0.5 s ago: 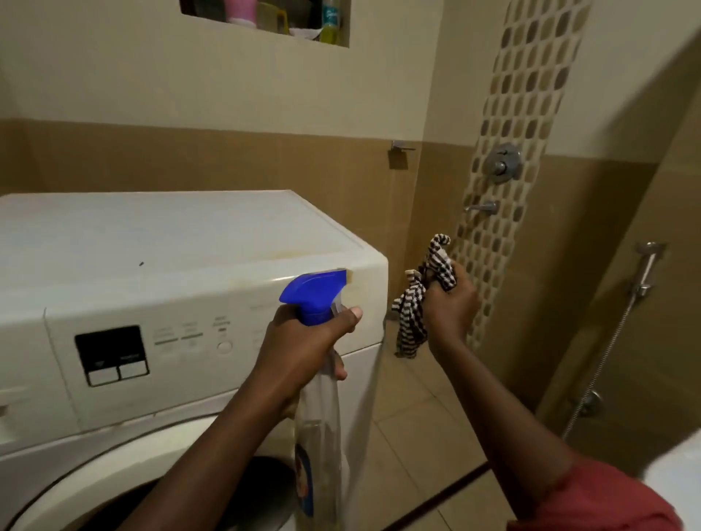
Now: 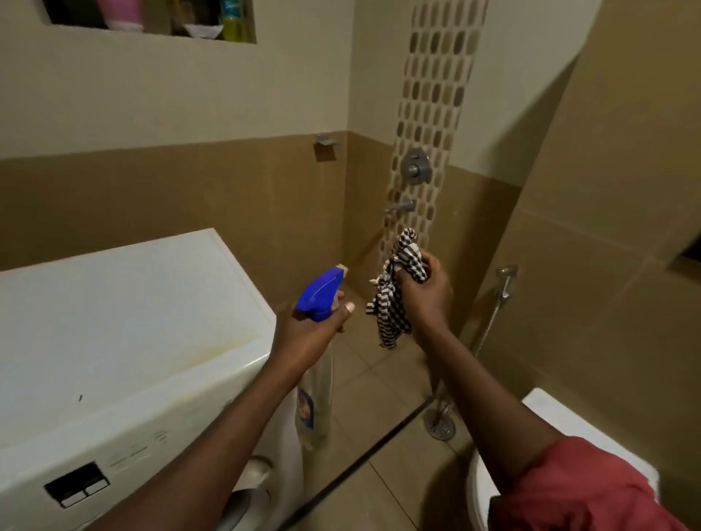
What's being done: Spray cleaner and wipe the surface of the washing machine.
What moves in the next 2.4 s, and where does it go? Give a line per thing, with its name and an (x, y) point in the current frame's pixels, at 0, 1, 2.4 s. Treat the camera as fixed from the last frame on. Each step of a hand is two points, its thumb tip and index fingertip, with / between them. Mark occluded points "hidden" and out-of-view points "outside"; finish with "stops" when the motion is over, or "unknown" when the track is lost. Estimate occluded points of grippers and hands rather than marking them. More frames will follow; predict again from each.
clear spray bottle with blue trigger head: (315, 378) (539, 380) (525, 402)
black and white checkered cloth: (395, 287) (601, 357) (543, 426)
left hand: (352, 303)/(346, 296) (566, 349)/(547, 357) (547, 413)/(533, 398)
right hand: (399, 267)/(408, 252) (614, 355)/(602, 342) (539, 443)/(537, 429)

